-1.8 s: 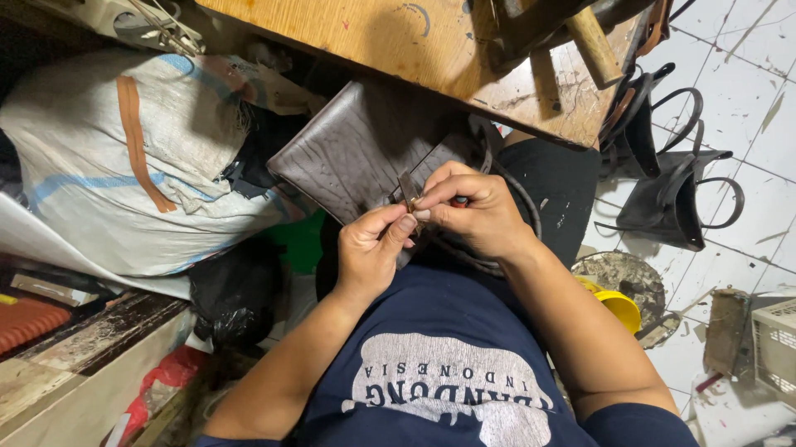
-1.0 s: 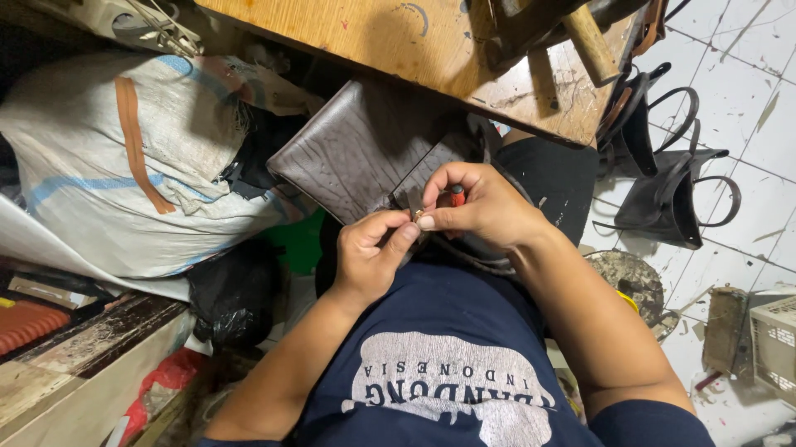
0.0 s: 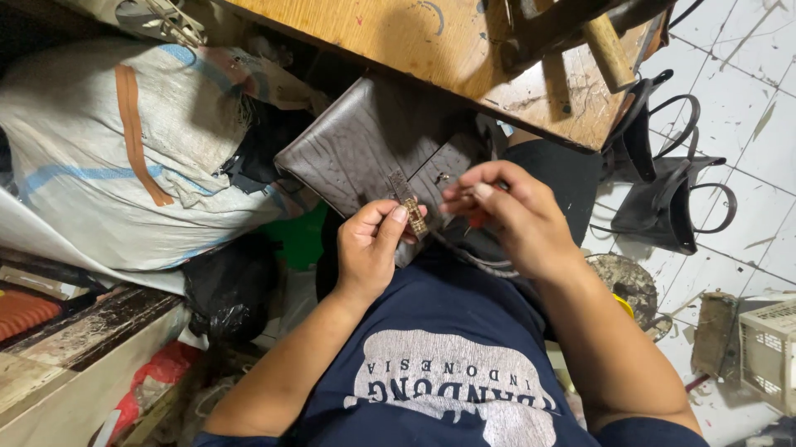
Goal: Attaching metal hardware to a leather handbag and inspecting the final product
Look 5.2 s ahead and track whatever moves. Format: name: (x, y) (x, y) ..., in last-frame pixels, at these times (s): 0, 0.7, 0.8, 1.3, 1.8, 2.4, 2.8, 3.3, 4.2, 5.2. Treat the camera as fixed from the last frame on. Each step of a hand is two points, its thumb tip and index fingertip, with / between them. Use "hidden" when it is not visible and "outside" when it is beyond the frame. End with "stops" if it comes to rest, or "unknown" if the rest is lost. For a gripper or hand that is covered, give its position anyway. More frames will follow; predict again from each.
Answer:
small red-handled screwdriver: (473, 216) (464, 227) (457, 228) (447, 223) (449, 221) (461, 226) (470, 225) (471, 227) (478, 231) (478, 232)
left hand: (403, 206)/(413, 211) (401, 208)/(412, 212) (404, 207)/(414, 210) (403, 207)/(412, 211) (410, 210)/(416, 211) (420, 221)/(420, 210) (425, 223)/(424, 214) (430, 225)/(429, 214) (434, 230)/(435, 216) (433, 232)/(434, 218)
right hand: (475, 191)/(460, 183) (457, 243)/(473, 233) (448, 243)/(462, 234) (439, 233)/(449, 227) (440, 233)/(452, 226) (459, 232)/(471, 218) (469, 235)/(480, 218) (475, 239)/(483, 221) (474, 244)/(483, 218) (477, 250)/(489, 221)

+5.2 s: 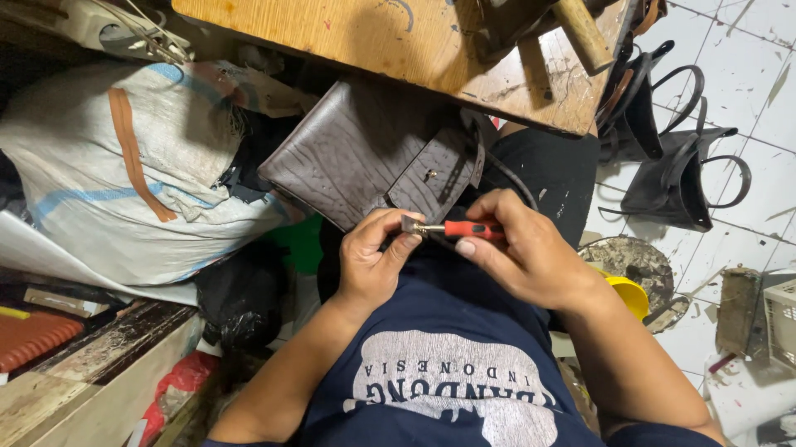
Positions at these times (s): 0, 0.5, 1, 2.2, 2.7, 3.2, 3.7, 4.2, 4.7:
dark brown leather handbag: (371, 155) (372, 156) (372, 155) (387, 171) stops
right hand: (462, 247)/(474, 216) (467, 238)/(475, 221) (463, 243)/(471, 218) (468, 240)/(474, 216) (468, 234)/(478, 222) (469, 233)/(482, 220) (471, 234)/(485, 227) stops

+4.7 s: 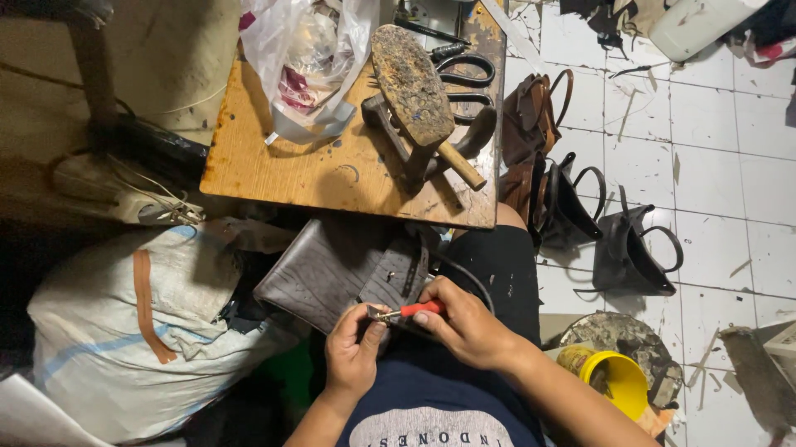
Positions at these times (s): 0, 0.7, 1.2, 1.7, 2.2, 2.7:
dark brown leather handbag: (348, 274) (345, 277) (342, 278) (339, 277) (342, 279) (335, 287)
small red-handled screwdriver: (413, 309) (410, 315) (407, 312) (406, 310) (401, 316) (401, 324)
left hand: (380, 322)/(383, 311) (378, 324)/(380, 312) (374, 323)/(378, 311) (374, 321)/(377, 311) (366, 325)/(370, 310) (359, 328)/(361, 311)
right hand: (420, 314)/(427, 309) (417, 321)/(418, 312) (415, 317)/(416, 312) (412, 316)/(415, 309) (412, 322)/(409, 313) (405, 331)/(405, 319)

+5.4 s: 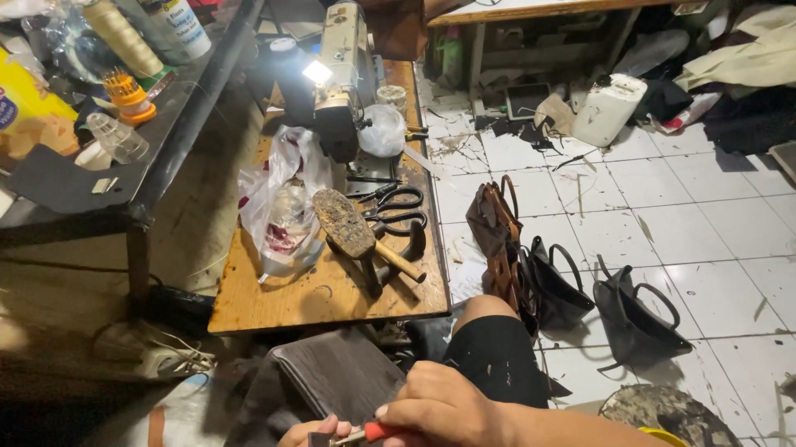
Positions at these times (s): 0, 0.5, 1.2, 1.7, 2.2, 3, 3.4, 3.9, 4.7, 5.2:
dark brown leather handbag: (330, 387) (321, 388) (309, 388) (297, 393) (303, 394) (297, 390) (296, 394) (302, 388) stops
small red-handled screwdriver: (372, 432) (366, 410) (334, 409) (335, 414) (335, 418) (326, 414) (346, 381) (358, 383) stops
right hand: (388, 439)/(379, 413) (379, 412)/(374, 398) (350, 417)/(343, 399) (349, 420)/(347, 400) (356, 423)/(347, 408) (350, 415)/(338, 401) (373, 397)/(360, 375) (379, 400)/(369, 376) (374, 394)/(361, 378) (380, 396)/(361, 388)

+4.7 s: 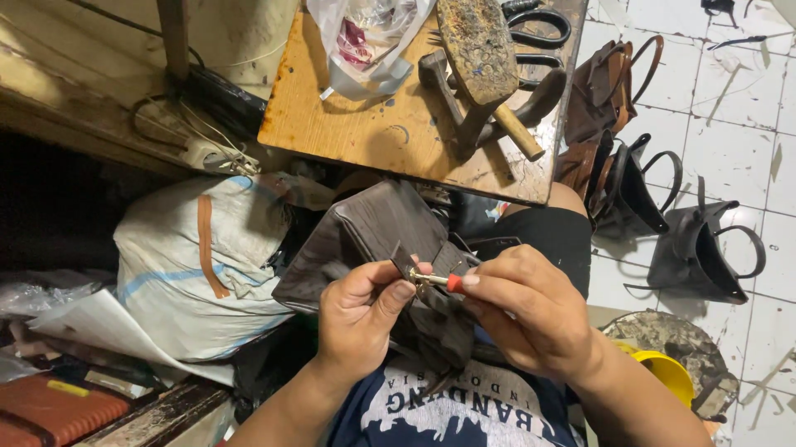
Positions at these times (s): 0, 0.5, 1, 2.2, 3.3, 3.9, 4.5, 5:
dark brown leather handbag: (377, 255) (377, 253) (380, 252) (396, 271) (398, 271) (392, 309) (348, 324) (343, 287)
small red-handled screwdriver: (453, 283) (457, 288) (456, 291) (489, 174) (503, 170) stops
left hand: (411, 285)/(416, 269) (417, 290)/(421, 276) (421, 296)/(422, 287) (419, 322)/(414, 301) (413, 332)/(409, 313) (344, 258)/(331, 191) (363, 249)/(358, 215) (254, 243)/(246, 241)
right hand: (473, 301)/(467, 282) (486, 310)/(462, 292) (487, 316)/(462, 291) (497, 180)/(493, 173) (526, 198)/(551, 177) (430, 400)/(404, 380) (384, 446)/(348, 422) (408, 333)/(410, 309)

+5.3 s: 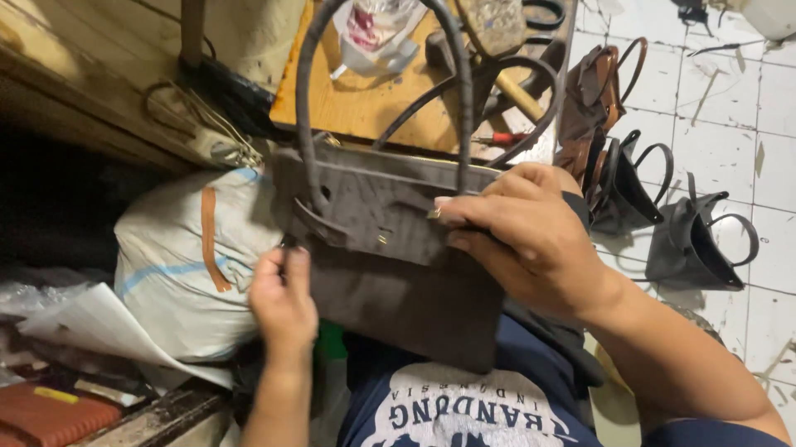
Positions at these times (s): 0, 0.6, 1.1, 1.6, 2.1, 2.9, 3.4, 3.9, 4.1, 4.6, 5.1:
dark brown leather handbag: (392, 255) (457, 245) (471, 237) (464, 248) (460, 255) (386, 254) (401, 232) (401, 219) (426, 215) (442, 215) (426, 211)
left hand: (296, 252)/(301, 261) (409, 242)/(360, 184) (412, 193)/(399, 154) (415, 200)/(400, 159) (401, 209)/(393, 169) (292, 273)/(270, 245) unknown
right hand: (453, 235)/(443, 205) (530, 230)/(539, 197) (508, 230)/(511, 213) (497, 221)/(504, 207) (554, 212)/(552, 196) (496, 245)/(485, 212) (493, 216)/(457, 191) (509, 173)/(465, 155) (521, 157)/(488, 140) (540, 171)/(514, 161) (517, 161)/(532, 120)

